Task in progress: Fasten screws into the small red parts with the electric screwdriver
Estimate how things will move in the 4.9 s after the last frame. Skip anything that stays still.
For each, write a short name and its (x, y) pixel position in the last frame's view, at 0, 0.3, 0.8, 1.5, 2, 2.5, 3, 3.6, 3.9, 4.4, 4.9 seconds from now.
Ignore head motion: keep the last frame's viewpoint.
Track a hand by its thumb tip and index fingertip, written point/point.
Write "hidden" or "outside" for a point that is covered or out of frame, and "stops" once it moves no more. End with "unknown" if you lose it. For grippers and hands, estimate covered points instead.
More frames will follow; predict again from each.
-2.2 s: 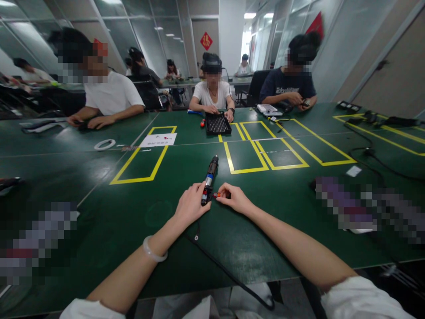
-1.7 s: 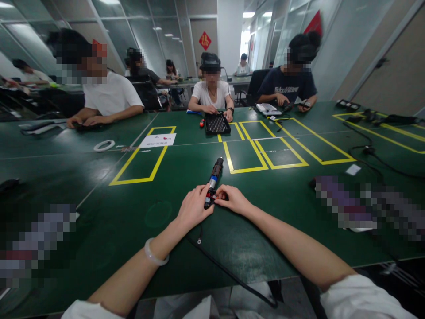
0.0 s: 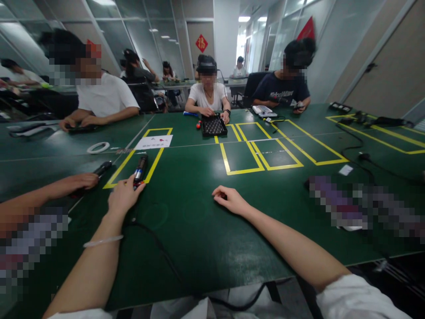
black and blue corded electric screwdriver: (139, 174) (118, 177) (119, 175) (119, 178) (119, 178) (119, 178) (119, 178) (118, 177) (124, 177) (181, 175) (207, 180)
small red part with metal tip: (173, 190) (158, 187) (133, 182) (214, 191) (215, 192) (215, 191) (218, 190) (217, 190) (217, 191) (216, 191) (213, 194)
left hand: (145, 183)/(136, 177) (127, 186)/(117, 182) (137, 183)/(134, 181) (214, 192)/(217, 183) (214, 192)/(215, 193) (214, 194)/(214, 191) (207, 191)/(207, 183) (129, 188)/(115, 186) (135, 189)/(124, 183) (186, 193)/(181, 179) (208, 204)/(208, 185)
right hand: (216, 199)/(213, 197) (215, 199)/(213, 198) (213, 197)/(213, 198) (215, 195)/(215, 190) (215, 195)/(216, 189) (216, 195)/(217, 189) (218, 193)/(217, 190) (217, 194)/(216, 191) (218, 194)/(216, 190) (217, 194)/(216, 191) (214, 199)/(212, 195)

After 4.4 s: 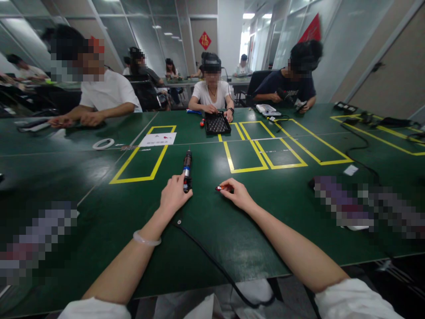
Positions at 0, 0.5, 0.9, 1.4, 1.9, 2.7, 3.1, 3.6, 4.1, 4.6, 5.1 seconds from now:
black and blue corded electric screwdriver: (187, 171) (214, 177) (214, 176) (214, 177) (193, 170) (125, 173) stops
small red part with metal tip: (220, 188) (218, 191) (215, 193) (212, 193) hidden hidden hidden hidden (215, 194) stops
left hand: (191, 190)/(186, 176) (213, 201)/(213, 182) (214, 200)/(212, 180) (214, 194)/(210, 178) (193, 187)/(189, 173) (133, 184)/(121, 181) (126, 181)/(116, 184) (186, 179)/(190, 177) (216, 188)/(218, 192) (219, 196)/(217, 194) (216, 196)/(215, 192)
right hand: (222, 191)/(220, 188) (219, 196)/(217, 192) (218, 195)/(216, 194) (220, 195)/(213, 194) (220, 198)/(215, 197) (220, 198)/(215, 198) (220, 198)/(215, 198) (219, 198)/(215, 196) (216, 198)/(216, 195) (218, 195)/(219, 193) (219, 196)/(217, 193)

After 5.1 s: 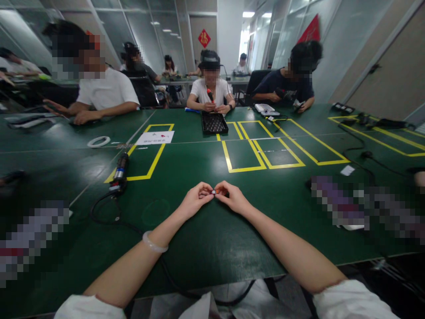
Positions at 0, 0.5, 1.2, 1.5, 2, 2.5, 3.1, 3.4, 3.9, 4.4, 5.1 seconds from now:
black and blue corded electric screwdriver: (120, 173) (120, 173) (120, 173) (120, 172) (144, 172) (204, 176) (212, 178) (212, 178) (201, 173) (142, 169) (123, 170)
left hand: (214, 196)/(212, 192) (212, 195)/(212, 196) (165, 176)/(158, 167) (131, 184)/(115, 179) (156, 184)/(146, 177) (203, 197)/(202, 179) (210, 202)/(210, 182) (214, 197)/(210, 180) (199, 190)/(195, 175) (145, 181)/(136, 173) (128, 183)/(118, 181)

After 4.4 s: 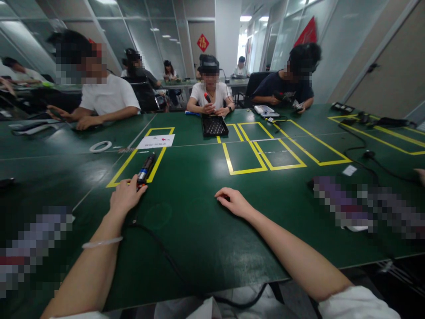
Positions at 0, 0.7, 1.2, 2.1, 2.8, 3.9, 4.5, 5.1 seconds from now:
black and blue corded electric screwdriver: (144, 173) (125, 175) (126, 174) (126, 174) (126, 174) (125, 174) (159, 173) (216, 178)
left hand: (147, 185)/(138, 177) (130, 187)/(120, 185) (150, 180)/(148, 176) (216, 192)/(217, 194) (217, 197)/(217, 194) (128, 190)/(121, 183) (165, 191)/(158, 179) (214, 200)/(215, 182)
right hand: (220, 199)/(216, 198) (219, 200)/(215, 199) (219, 199)/(215, 199) (218, 198)/(216, 195) (218, 197)/(217, 193) (219, 198)/(218, 195) (219, 198)/(218, 193) (221, 195)/(222, 192)

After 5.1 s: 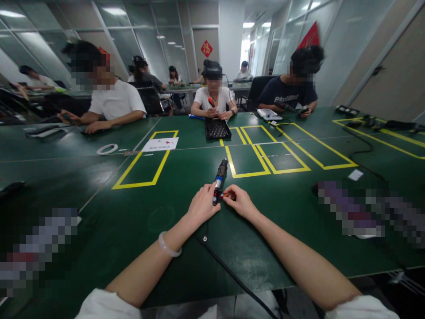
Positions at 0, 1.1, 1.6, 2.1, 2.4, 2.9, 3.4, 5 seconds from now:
black and blue corded electric screwdriver: (219, 182) (220, 182) (164, 177) (128, 176) (128, 175) (129, 176) (129, 176) hidden
left hand: (217, 203)/(218, 185) (219, 199)/(215, 183) (166, 191)/(159, 181) (132, 186)/(123, 180) (130, 186)/(122, 187) (211, 188)/(214, 182) (220, 193)/(221, 197) unknown

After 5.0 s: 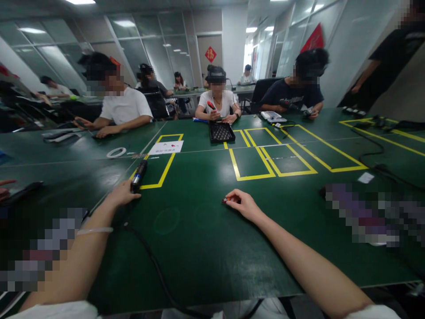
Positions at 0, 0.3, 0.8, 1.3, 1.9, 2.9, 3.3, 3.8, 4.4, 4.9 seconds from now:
black and blue corded electric screwdriver: hidden (146, 178) (203, 182) (223, 186) (222, 185) (142, 176) (136, 176) stops

